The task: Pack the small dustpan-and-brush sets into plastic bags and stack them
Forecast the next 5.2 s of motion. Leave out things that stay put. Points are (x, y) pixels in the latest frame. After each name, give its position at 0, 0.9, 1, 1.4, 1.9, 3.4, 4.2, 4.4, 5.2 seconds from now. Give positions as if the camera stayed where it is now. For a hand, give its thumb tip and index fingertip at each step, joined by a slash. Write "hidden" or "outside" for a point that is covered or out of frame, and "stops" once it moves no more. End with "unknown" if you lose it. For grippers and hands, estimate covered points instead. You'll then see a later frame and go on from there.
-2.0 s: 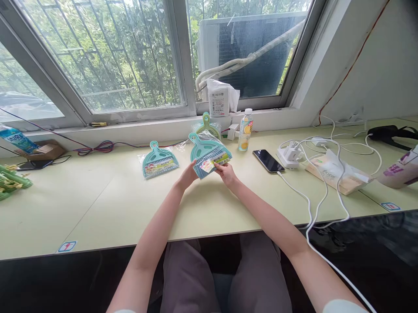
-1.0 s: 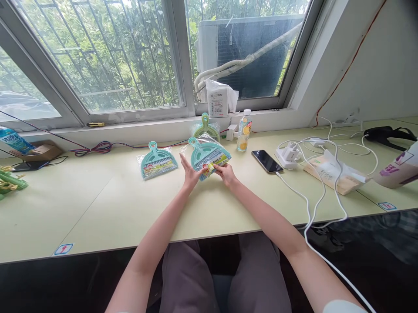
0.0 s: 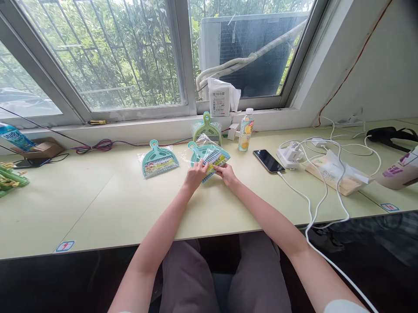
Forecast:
bagged teal dustpan-and-brush set: (208, 157) (208, 155) (209, 154) (213, 153) (212, 152) (196, 167) (211, 152) (211, 153) (204, 154)
left hand: (211, 169)/(211, 165) (212, 174)/(221, 165) (211, 174)/(222, 165) (208, 165)/(192, 149) (209, 166)/(207, 159) (181, 156)/(197, 154) (208, 164)/(206, 156) (208, 167)/(204, 157) (199, 165)/(194, 157)
right hand: (212, 166)/(214, 163) (214, 165)/(216, 162) (215, 165)/(216, 162) (217, 161)/(219, 159) (217, 161)/(219, 159) (208, 171)/(207, 166) (217, 162)/(219, 157) (217, 163)/(218, 160) (220, 158)/(217, 163)

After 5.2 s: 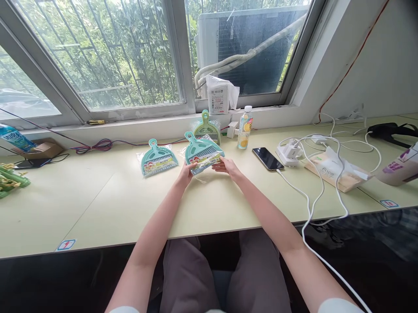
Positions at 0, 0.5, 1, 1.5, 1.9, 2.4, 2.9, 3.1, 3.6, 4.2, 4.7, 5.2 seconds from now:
bagged teal dustpan-and-brush set: (202, 152) (197, 153) (204, 155) (206, 156) (209, 157) (211, 158) (212, 157) (210, 158) (208, 158) (205, 158) (200, 159) (172, 155)
left hand: (197, 164)/(193, 156) (191, 161)/(192, 158) (198, 164)/(199, 162) (204, 169)/(204, 163) (205, 172)/(205, 165) (207, 169)/(203, 160) (204, 165)/(192, 157) (200, 165)/(194, 158) (199, 166)/(193, 161) (199, 164)/(191, 159) (194, 166)/(185, 158) (170, 163)/(157, 159)
right hand: (218, 156)/(216, 161) (219, 161)/(214, 157) (220, 155)/(218, 157) (223, 154)/(220, 154) (223, 156)/(220, 153) (226, 157)/(228, 151) (227, 157)/(229, 153) (226, 157)/(227, 153) (223, 156)/(224, 153) (222, 160)/(221, 154) (217, 164)/(217, 157) (215, 165)/(213, 160)

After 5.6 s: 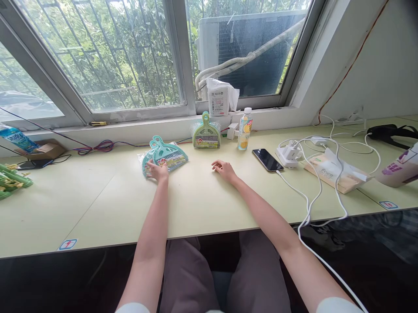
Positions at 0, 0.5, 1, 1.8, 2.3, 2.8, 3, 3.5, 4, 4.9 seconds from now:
bagged teal dustpan-and-brush set: (168, 156) (160, 157) (154, 161) (146, 167) stops
light green dustpan: (206, 134) (206, 134) (206, 134) (206, 134) (206, 134) (206, 134) (206, 134) (203, 135) (201, 137) (200, 148)
green brush with grey bristles: (206, 132) (206, 132) (206, 132) (206, 132) (206, 132) (206, 132) (206, 132) (204, 134) (202, 137) (201, 148)
colourful paper label card: (206, 141) (206, 141) (206, 141) (206, 141) (206, 141) (206, 141) (206, 141) (203, 142) (200, 146) (198, 159)
clear plastic bag: (206, 132) (206, 132) (206, 132) (206, 132) (206, 132) (206, 132) (206, 132) (204, 134) (202, 135) (200, 146)
left hand: (166, 164)/(152, 161) (155, 165)/(144, 165) (149, 168)/(138, 170) (150, 168)/(139, 158) (188, 167)/(194, 167) (183, 166)/(188, 167) (178, 165)/(183, 165) (176, 165)/(181, 164) (176, 165)/(181, 165) (177, 159)/(178, 157)
right hand: (216, 167)/(212, 167) (216, 167)/(212, 169) (216, 168)/(212, 169) (216, 168)/(212, 168) (224, 159)/(227, 153) (205, 157)/(206, 147) (198, 157)/(199, 148) (209, 149)/(217, 141) (212, 148)/(220, 143) (218, 155)/(219, 150)

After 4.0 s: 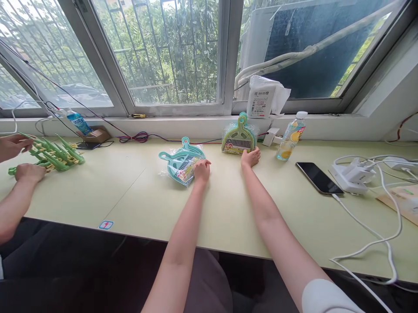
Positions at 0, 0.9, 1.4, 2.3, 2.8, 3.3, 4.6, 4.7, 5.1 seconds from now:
light green dustpan: (239, 138) (237, 150) (239, 167) (235, 164) (235, 165) (234, 165) (232, 166) stops
green brush with grey bristles: (239, 138) (237, 150) (240, 165) (236, 164) (237, 164) (236, 164) (233, 165) stops
colourful paper label card: (236, 148) (234, 162) (241, 180) (235, 177) (235, 177) (234, 179) (232, 181) stops
clear plastic bag: (239, 136) (237, 148) (239, 165) (235, 164) (235, 165) (234, 164) (232, 165) stops
left hand: (206, 164)/(211, 165) (209, 158)/(209, 157) (233, 168)/(233, 166) (227, 164)/(226, 162) (227, 164)/(226, 164) (225, 163)/(221, 163) (223, 164)/(220, 163) stops
right hand: (247, 151)/(256, 147) (253, 160)/(254, 154) (256, 168)/(256, 160) (238, 178)/(234, 174) (240, 176)/(236, 172) (245, 173)/(240, 176) (243, 175)/(236, 177) stops

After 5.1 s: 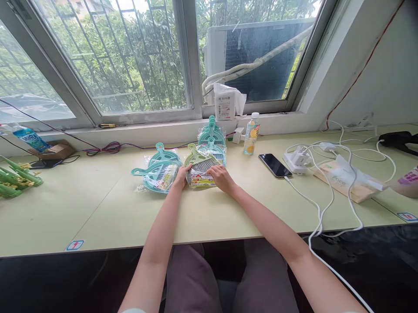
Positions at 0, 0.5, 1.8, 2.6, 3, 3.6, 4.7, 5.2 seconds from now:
light green dustpan: (201, 166) (211, 172) (194, 159) (203, 157) (208, 160) (220, 153) (213, 168) (215, 176)
green brush with grey bristles: (202, 163) (211, 173) (195, 160) (204, 158) (208, 161) (221, 155) (214, 169) (215, 176)
colourful paper label card: (203, 179) (211, 198) (212, 188) (241, 166) stops
clear plastic bag: (201, 164) (210, 168) (193, 158) (201, 155) (205, 159) (169, 140) (164, 158) (164, 158)
left hand: (194, 164)/(193, 164) (205, 171)/(206, 170) (186, 161)/(186, 161) (193, 160)/(193, 157) (191, 159)/(198, 161) (170, 157)/(179, 157) (201, 166)/(205, 167) (208, 166)/(212, 170)
right hand: (213, 173)/(207, 174) (216, 167)/(214, 161) (211, 181)/(206, 181) (212, 167)/(212, 170) (217, 164)/(219, 166) (230, 158)/(233, 159) (231, 160)/(232, 154) (218, 165)/(218, 171)

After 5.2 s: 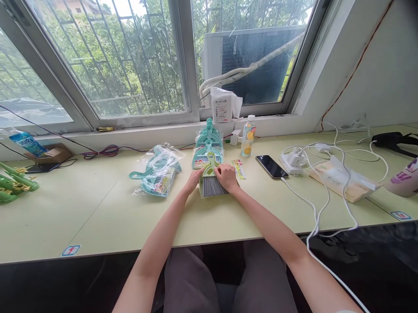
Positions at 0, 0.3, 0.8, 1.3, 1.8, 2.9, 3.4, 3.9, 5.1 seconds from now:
light green dustpan: (212, 178) (209, 179) (206, 181) (206, 181) (211, 181) (219, 187) (222, 186) (221, 186) (196, 166)
green brush with grey bristles: (212, 178) (222, 178) (235, 178) (236, 179) (242, 173) (220, 189) (223, 187) (223, 188) (198, 167)
colourful paper label card: (238, 170) (238, 170) (238, 170) (238, 170) (238, 170) (238, 170) (238, 170) (238, 170) (228, 168)
left hand: (205, 168)/(209, 172) (198, 168)/(201, 174) (192, 171)/(190, 177) (192, 170)/(189, 177) (195, 174)/(191, 180) (203, 179)/(209, 172) (201, 179)/(208, 174) (201, 177)/(209, 171) (189, 166)/(188, 163)

